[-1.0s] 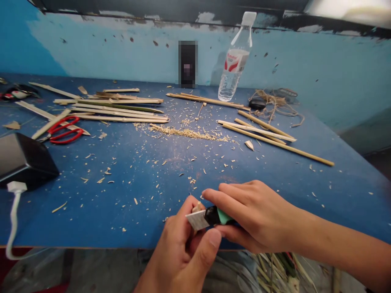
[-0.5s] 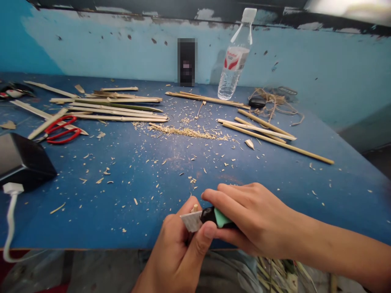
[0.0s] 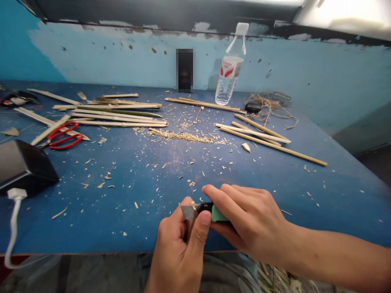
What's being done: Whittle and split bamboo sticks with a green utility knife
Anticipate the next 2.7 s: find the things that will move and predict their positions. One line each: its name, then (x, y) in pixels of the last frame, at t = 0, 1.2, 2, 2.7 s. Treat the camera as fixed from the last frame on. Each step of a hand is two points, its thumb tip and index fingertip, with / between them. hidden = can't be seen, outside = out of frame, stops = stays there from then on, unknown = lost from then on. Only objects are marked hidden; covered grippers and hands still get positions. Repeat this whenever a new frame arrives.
green and black utility knife: (216, 213) (226, 213) (228, 218) (229, 226)
thick bamboo stick: (191, 224) (206, 207) (204, 206) (191, 240)
left hand: (206, 208)/(203, 231) (204, 224)/(213, 233) (212, 217)/(220, 221) (218, 255)/(205, 223)
right hand: (206, 224)/(204, 195) (219, 228)/(214, 204) (219, 231)/(217, 200) (222, 244)/(217, 208)

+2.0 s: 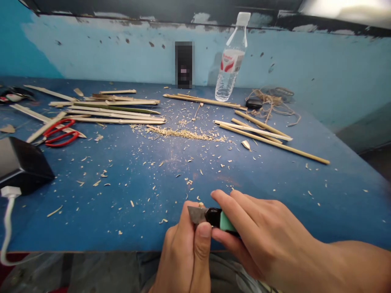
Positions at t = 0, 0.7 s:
green and black utility knife: (224, 220) (226, 228)
thick bamboo stick: (200, 207) (186, 242)
left hand: (207, 219)/(216, 222) (212, 259)/(201, 224)
right hand: (215, 233)/(214, 200) (217, 248)/(214, 208)

